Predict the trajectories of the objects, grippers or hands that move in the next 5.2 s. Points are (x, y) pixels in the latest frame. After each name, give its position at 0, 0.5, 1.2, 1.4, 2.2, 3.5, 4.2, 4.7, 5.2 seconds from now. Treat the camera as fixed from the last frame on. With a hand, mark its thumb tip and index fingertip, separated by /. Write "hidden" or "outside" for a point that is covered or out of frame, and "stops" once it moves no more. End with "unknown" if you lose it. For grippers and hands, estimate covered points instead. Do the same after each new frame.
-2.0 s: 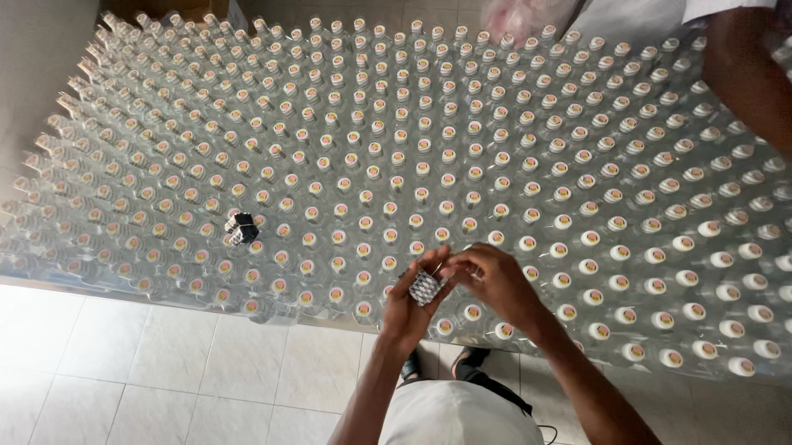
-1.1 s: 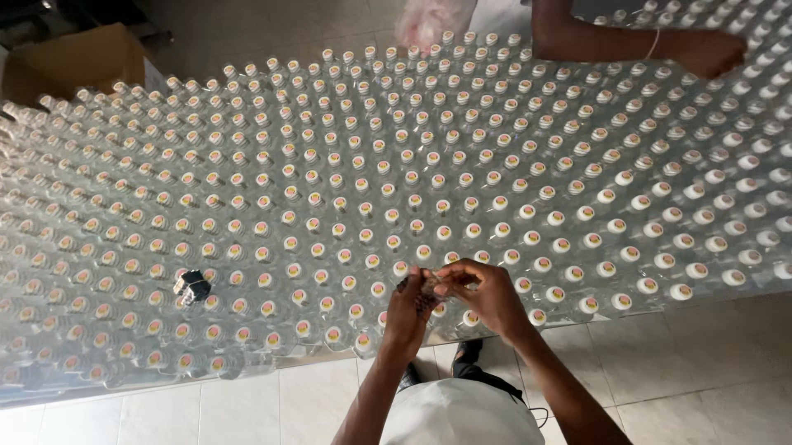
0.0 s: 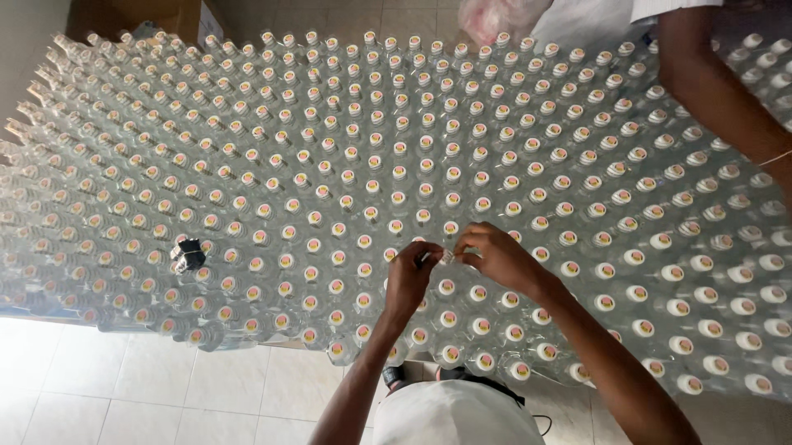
bundle of black-and-white cap seals: (422, 258) hidden hidden hidden (379, 300) (366, 320) (394, 306) (414, 294) (428, 297)
clear plastic cap seal: hidden hidden hidden hidden hidden (376, 307) (418, 312) (448, 297) (455, 302)
left hand: (442, 255)/(442, 251) (438, 253)/(441, 251) (436, 267)/(435, 243) (436, 269)/(436, 240) (398, 303)/(402, 286) (355, 294)/(376, 293) (421, 308)/(425, 302) (445, 299)/(444, 292) (454, 303)/(456, 298)
right hand: (457, 260)/(461, 257) (453, 256)/(453, 256) (451, 266)/(442, 249) (451, 266)/(443, 250) (450, 277)/(436, 255) (383, 309)/(385, 305) (421, 312)/(419, 309) (452, 299)/(454, 295) (465, 302)/(461, 290)

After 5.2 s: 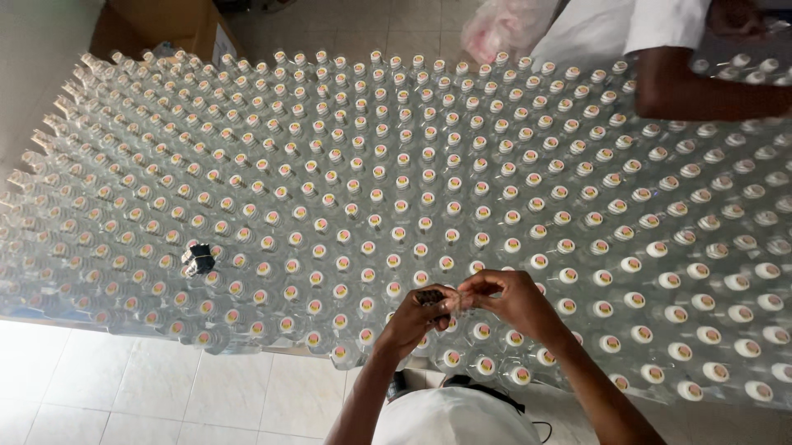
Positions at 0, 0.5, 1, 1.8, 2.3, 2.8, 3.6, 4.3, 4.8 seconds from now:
bundle of black-and-white cap seals: (429, 298) (416, 291) (400, 268) (380, 276) (366, 281) (362, 311) (368, 319) (391, 328) (364, 296)
clear plastic cap seal: (455, 302) (453, 304) (426, 267) (419, 272) (424, 275) hidden hidden hidden hidden
clear plastic cap seal: hidden hidden hidden hidden hidden hidden (370, 301) (410, 333) (397, 288)
left hand: (454, 303)/(456, 299) (447, 304)/(447, 291) (417, 264)/(419, 263) (415, 281)/(417, 266) (384, 285)/(384, 267) (351, 283)/(370, 274) (351, 292)/(372, 286) (412, 331)/(417, 334) (392, 287)/(390, 286)
right hand: (465, 301)/(461, 289) (461, 320)/(464, 317) (437, 269)/(439, 269) (429, 281)/(423, 268) (430, 284)/(421, 273) (366, 310)/(368, 298) (373, 307)/(379, 297) (409, 335)/(410, 331) (402, 294)/(407, 290)

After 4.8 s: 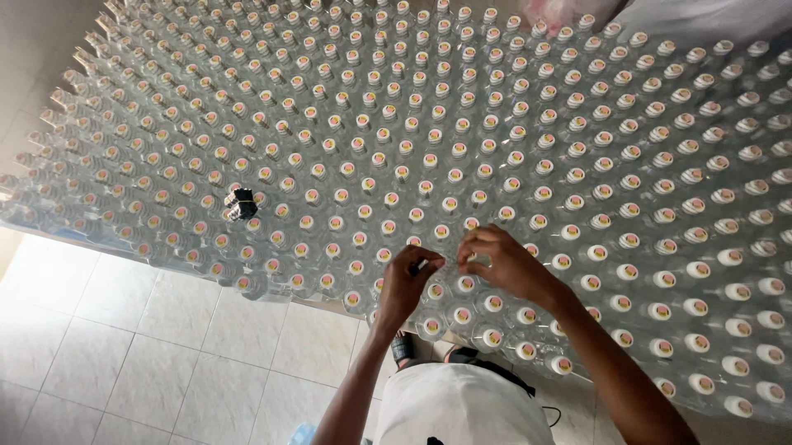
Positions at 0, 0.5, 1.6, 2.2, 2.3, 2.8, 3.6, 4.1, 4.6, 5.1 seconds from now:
bundle of black-and-white cap seals: (415, 267) hidden (371, 292) (386, 303) (385, 307) (399, 292) (381, 274) (367, 273) (352, 272) (337, 271)
clear plastic cap seal: hidden hidden hidden hidden hidden (421, 292) (412, 270) (405, 263) (404, 271) (408, 270)
left hand: (445, 262)/(442, 260) (431, 256)/(431, 259) (377, 267)/(390, 255) (373, 274)/(399, 264) (370, 275)/(396, 267) (420, 286)/(428, 296) (408, 267)/(406, 264) (395, 267)/(398, 269) (401, 276)/(406, 274) (360, 259)/(361, 254)
right hand: (457, 271)/(462, 267) (445, 259)/(451, 255) (451, 274)/(441, 256) (389, 290)/(392, 283) (388, 290)/(386, 285) (425, 294)/(421, 275) (420, 275)/(423, 272) (413, 260)/(418, 260) (411, 279)/(414, 278) (415, 281)/(404, 267)

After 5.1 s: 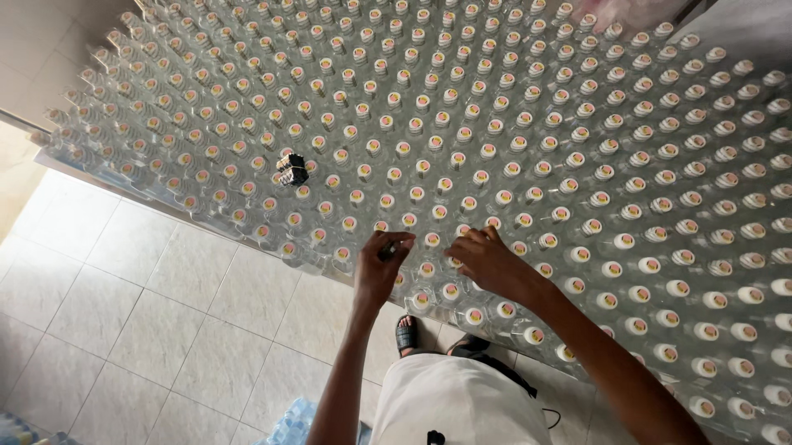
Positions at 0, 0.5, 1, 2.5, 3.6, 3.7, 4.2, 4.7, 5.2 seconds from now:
bundle of black-and-white cap seals: (389, 251) (414, 291) (418, 295) (464, 261) (498, 274) (501, 276) (482, 273) (450, 299) (450, 320)
left hand: (413, 242)/(414, 237) (411, 259)/(432, 248) (408, 260)/(436, 255) (497, 267)/(491, 259) (503, 282)/(516, 260) (503, 283)/(518, 260) (491, 280)/(504, 255) (461, 273)/(482, 272) (454, 289)/(479, 287)
right hand: (460, 272)/(451, 256) (413, 282)/(420, 266) (432, 281)/(434, 271) (523, 277)/(526, 278) (525, 279)/(527, 279) (522, 281)/(524, 283) (513, 287)/(510, 273) (512, 292)/(509, 269) (454, 309)/(463, 300)

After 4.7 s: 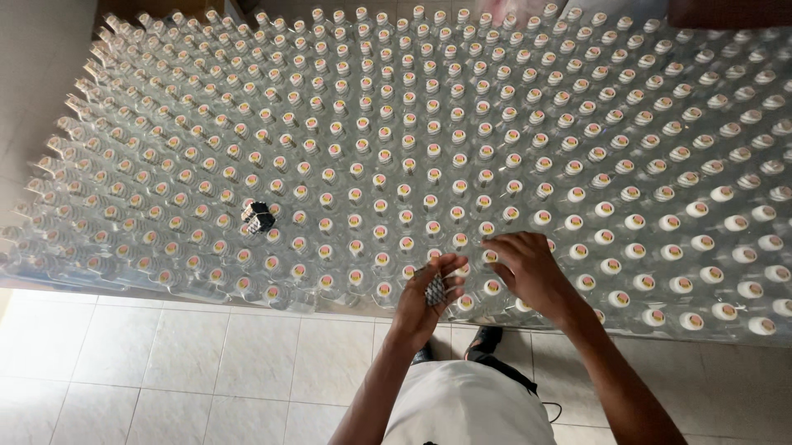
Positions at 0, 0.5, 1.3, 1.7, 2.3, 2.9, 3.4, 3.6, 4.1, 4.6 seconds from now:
bundle of black-and-white cap seals: (434, 289) (440, 308) (476, 280) (505, 269) (499, 229) (485, 238) (474, 245) (459, 255) (472, 265) (492, 269)
clear plastic cap seal: hidden hidden (510, 283) (541, 274) (525, 226) (516, 235) (516, 236) (513, 240) hidden hidden
left hand: (436, 262)/(456, 256) (434, 278)/(457, 269) (506, 284)/(505, 281) (535, 272)/(534, 275) (518, 225)/(517, 221) (504, 241)/(510, 239) (483, 243)/(488, 229) (475, 251)/(479, 240) (463, 231)/(487, 231) (488, 240)/(505, 252)
right hand: (490, 266)/(480, 247) (441, 298)/(447, 287) (511, 281)/(508, 261) (548, 275)/(548, 266) (533, 228)/(534, 225) (528, 234)/(527, 231) (522, 245)/(517, 229) (518, 249)/(507, 237) (471, 267)/(478, 252) (512, 260)/(513, 254)

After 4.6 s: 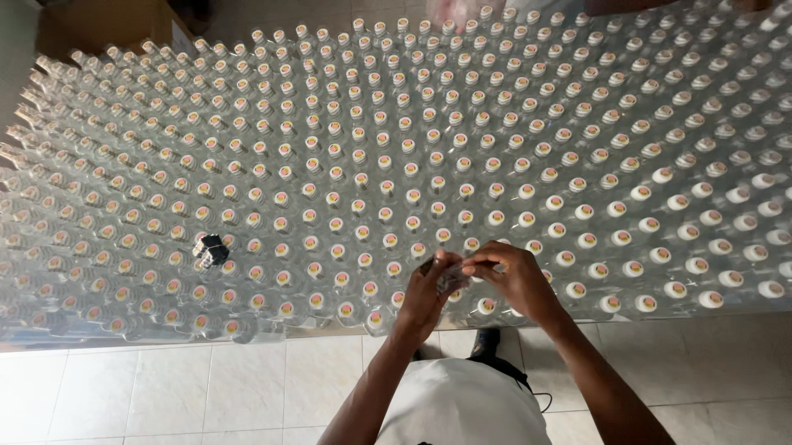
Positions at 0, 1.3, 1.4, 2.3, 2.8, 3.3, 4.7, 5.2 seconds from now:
bundle of black-and-white cap seals: (447, 279) (503, 185) hidden hidden hidden hidden (484, 241) (451, 267)
clear plastic cap seal: (455, 269) (526, 176) (523, 178) (521, 181) (526, 179) (525, 184) (518, 191) hidden
left hand: (439, 252)/(459, 260) (524, 184)/(516, 174) (526, 184)/(518, 170) (519, 178)/(519, 174) (516, 179)/(518, 171) (519, 184)/(521, 178) (488, 214)/(488, 207) (437, 246)/(455, 235)
right hand: (463, 269)/(464, 263) (533, 178)/(535, 175) (527, 179)/(530, 176) (524, 174)/(528, 172) (527, 175)/(531, 173) (530, 183)/(534, 181) (526, 203)/(516, 192) (517, 207)/(505, 188)

